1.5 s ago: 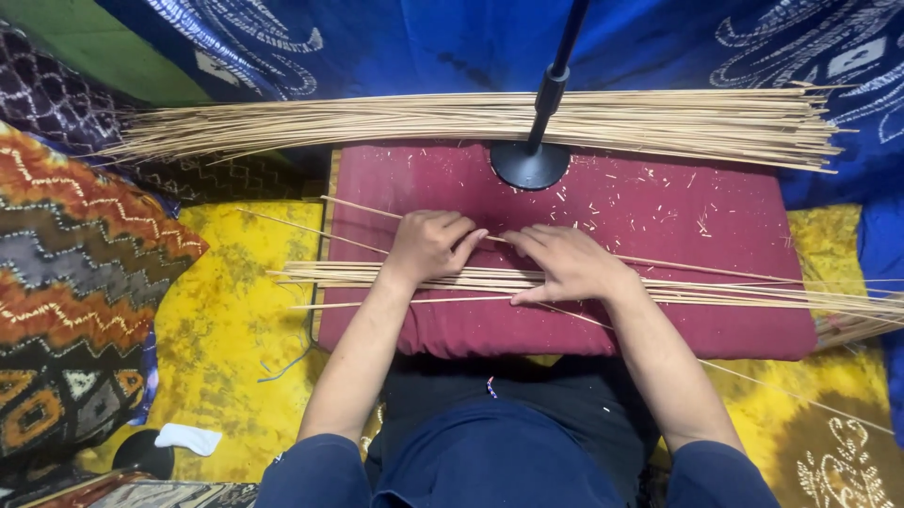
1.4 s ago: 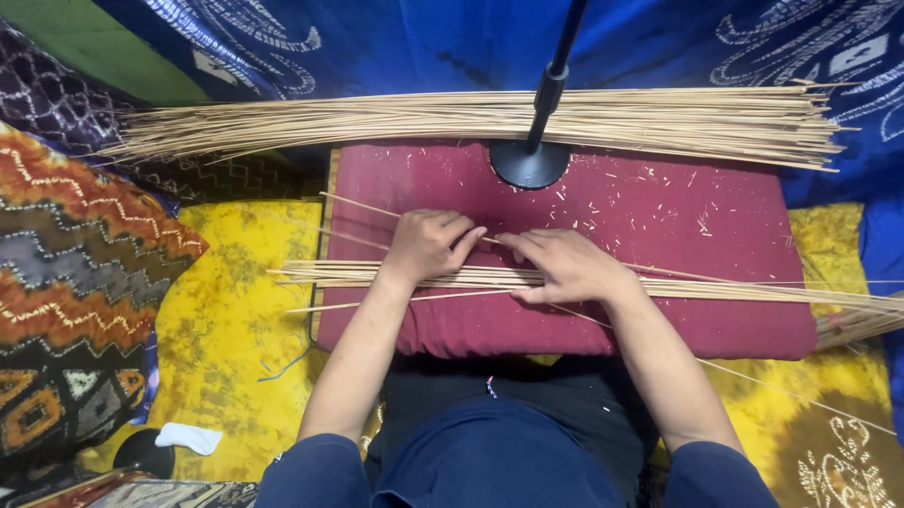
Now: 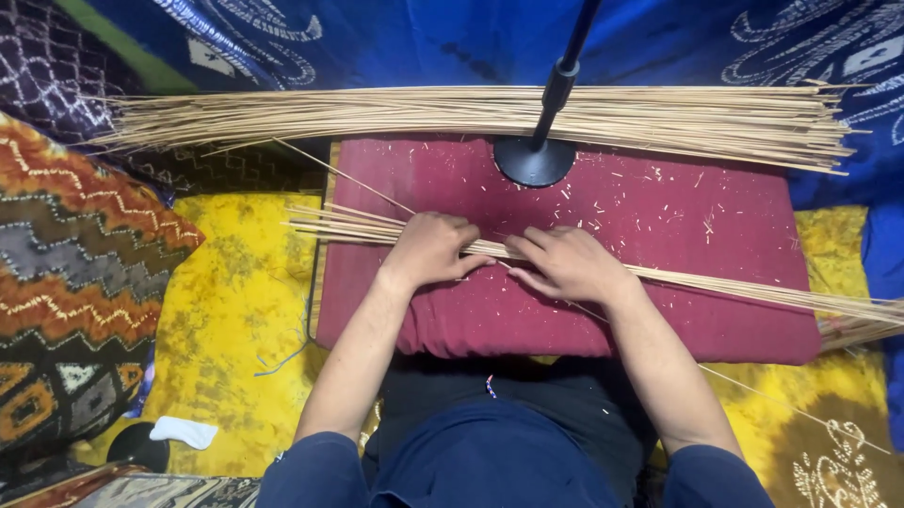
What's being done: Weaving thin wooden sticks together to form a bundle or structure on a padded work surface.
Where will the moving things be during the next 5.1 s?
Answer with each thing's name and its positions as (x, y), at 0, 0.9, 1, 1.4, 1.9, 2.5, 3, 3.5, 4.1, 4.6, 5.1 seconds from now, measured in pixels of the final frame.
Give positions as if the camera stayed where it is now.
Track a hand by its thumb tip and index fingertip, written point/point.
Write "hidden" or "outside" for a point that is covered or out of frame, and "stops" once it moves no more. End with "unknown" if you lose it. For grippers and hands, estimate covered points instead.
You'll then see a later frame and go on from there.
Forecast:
small bundle of thin wooden sticks: (582, 264) (577, 241) (580, 239) (586, 241) (591, 236) (592, 223) (584, 230) (580, 232) (546, 221) (539, 219) (529, 219)
left hand: (488, 263)/(465, 246) (475, 239)/(460, 228) (473, 238)/(457, 229) (468, 238)/(448, 227) (449, 229)/(442, 221) (330, 153)/(310, 170) (266, 173)/(228, 167) (258, 176)/(224, 180) (253, 183)/(248, 160) (264, 179)/(269, 154) (249, 184)/(247, 160)
right hand: (517, 271)/(511, 240) (549, 242)/(545, 230) (558, 239)/(554, 228) (577, 243)/(574, 228) (581, 235)/(583, 226) (601, 225)/(611, 225) (590, 230)/(599, 230) (590, 234)/(601, 233) (596, 223)/(608, 229) (573, 217)/(583, 222) (551, 215)/(562, 219)

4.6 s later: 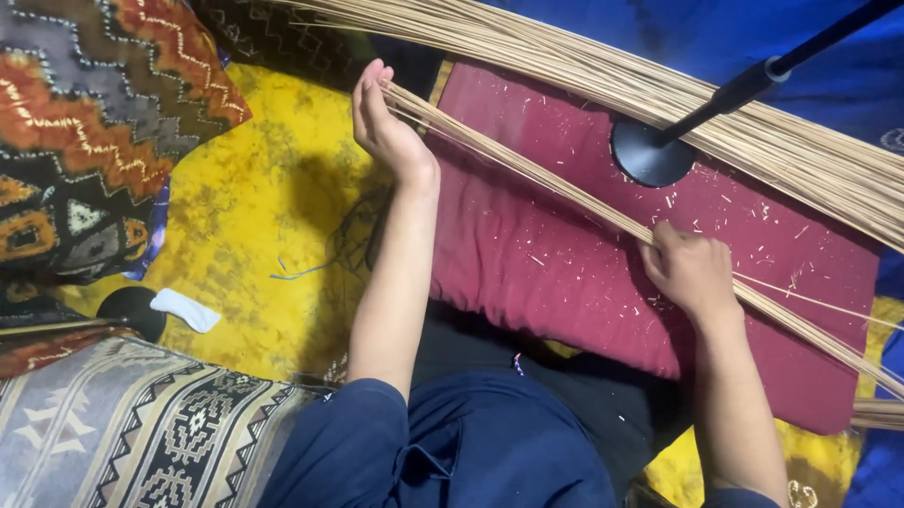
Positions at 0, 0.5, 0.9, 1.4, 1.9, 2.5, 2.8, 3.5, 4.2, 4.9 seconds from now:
small bundle of thin wooden sticks: (643, 234) (640, 232) (644, 235) (645, 238) (651, 240) (641, 243) (631, 248) (622, 269) (612, 265) (619, 272)
left hand: (367, 90)/(379, 63) (361, 90)/(357, 61) (344, 85)/(368, 54) (368, 74)/(400, 63) (354, 82)/(378, 75) (334, 79)/(371, 88) (348, 101)/(378, 126) (352, 134)/(365, 175) (330, 127)/(323, 165) (537, 249)/(515, 231)
right hand: (657, 240)/(668, 249) (641, 232)/(652, 239) (650, 237)/(661, 247) (651, 245)/(659, 244) (617, 240)/(626, 233) (589, 230)/(591, 228) (562, 228)/(566, 228) (541, 242)/(546, 243) (634, 280)/(643, 277) (627, 286)/(645, 281)

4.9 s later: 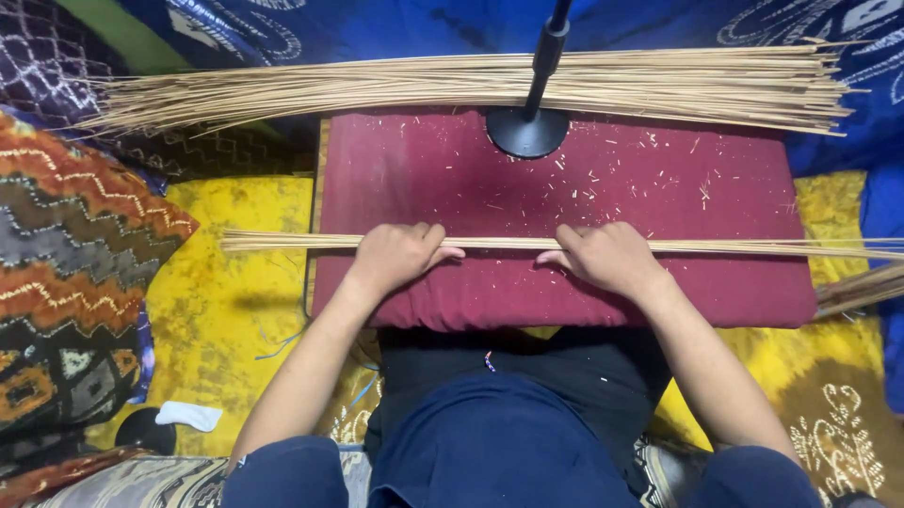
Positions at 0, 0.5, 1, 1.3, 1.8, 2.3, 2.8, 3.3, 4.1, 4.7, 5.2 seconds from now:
single thin wooden stick: hidden hidden hidden hidden hidden hidden hidden (456, 23) outside outside outside
left hand: (452, 252)/(429, 242) (439, 237)/(447, 224) (479, 214)/(478, 192) (494, 160)/(498, 152) (487, 160)/(492, 152) (487, 160)/(489, 154) (486, 164)/(491, 157) (483, 162)/(488, 157) (486, 166)/(488, 161) (486, 168)/(491, 163) (518, 198)/(519, 192)
right hand: (556, 254)/(572, 244) (579, 241)/(582, 230) (588, 176)/(585, 158) (651, 118)/(653, 104) (670, 111)/(670, 107) (677, 108)/(678, 101) (671, 112)/(674, 106) (668, 121)/(670, 117) (689, 96)/(687, 100) (694, 95)/(689, 97) (649, 141)/(648, 140)

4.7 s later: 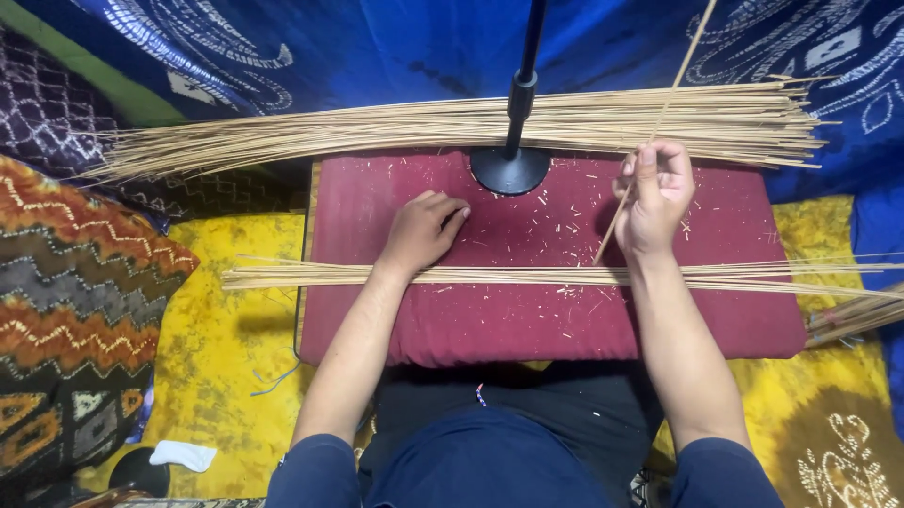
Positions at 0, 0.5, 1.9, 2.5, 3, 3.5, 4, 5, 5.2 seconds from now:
single thin wooden stick: (698, 35) (717, 33) (698, 202) (666, 251) (634, 248) (561, 304) (530, 259) (572, 238) (570, 228)
left hand: (462, 213)/(468, 208) (492, 242)/(494, 236) (405, 257)/(408, 255) (417, 271)/(408, 273) (401, 262)/(393, 264) (443, 266)/(433, 268) (439, 263)/(425, 271) (434, 265)/(433, 261) (433, 262)/(434, 258)
right hand: (652, 142)/(647, 144) (612, 186)/(612, 184) (548, 224)/(543, 218) (570, 251)/(577, 255) (640, 238)/(633, 244) (545, 293)/(547, 303) (501, 318)/(496, 299) (539, 253)/(538, 248) (528, 244)/(534, 244)

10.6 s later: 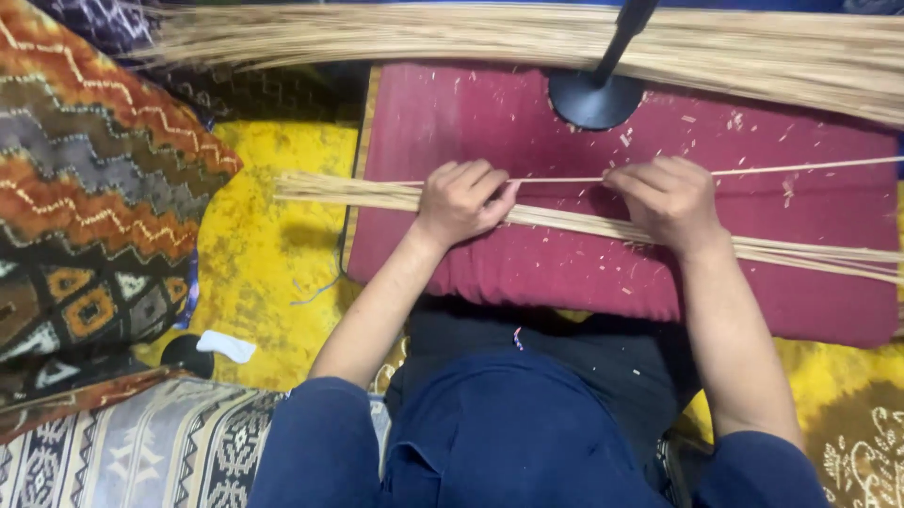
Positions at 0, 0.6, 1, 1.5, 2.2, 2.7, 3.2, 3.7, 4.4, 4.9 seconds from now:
single thin wooden stick: (664, 176) (632, 186) (623, 192) (635, 178) (614, 187) (548, 176) (502, 195) (457, 194) (415, 196) (392, 201)
left hand: (510, 181)/(502, 179) (453, 177)/(466, 172) (441, 178)/(446, 182) (388, 164)/(397, 158) (435, 186)/(449, 172) (433, 191)/(452, 172) (481, 211)/(498, 199) (525, 218)/(517, 214) (521, 200)/(511, 208) (527, 198)/(520, 202)
right hand: (625, 169)/(616, 179) (649, 179)/(635, 182) (632, 179)/(627, 189) (677, 190)/(658, 173) (614, 199)/(611, 189) (640, 192)/(658, 197) (624, 210)/(638, 215) (595, 222)/(607, 224) (647, 208)/(662, 210) (633, 206)/(649, 209)

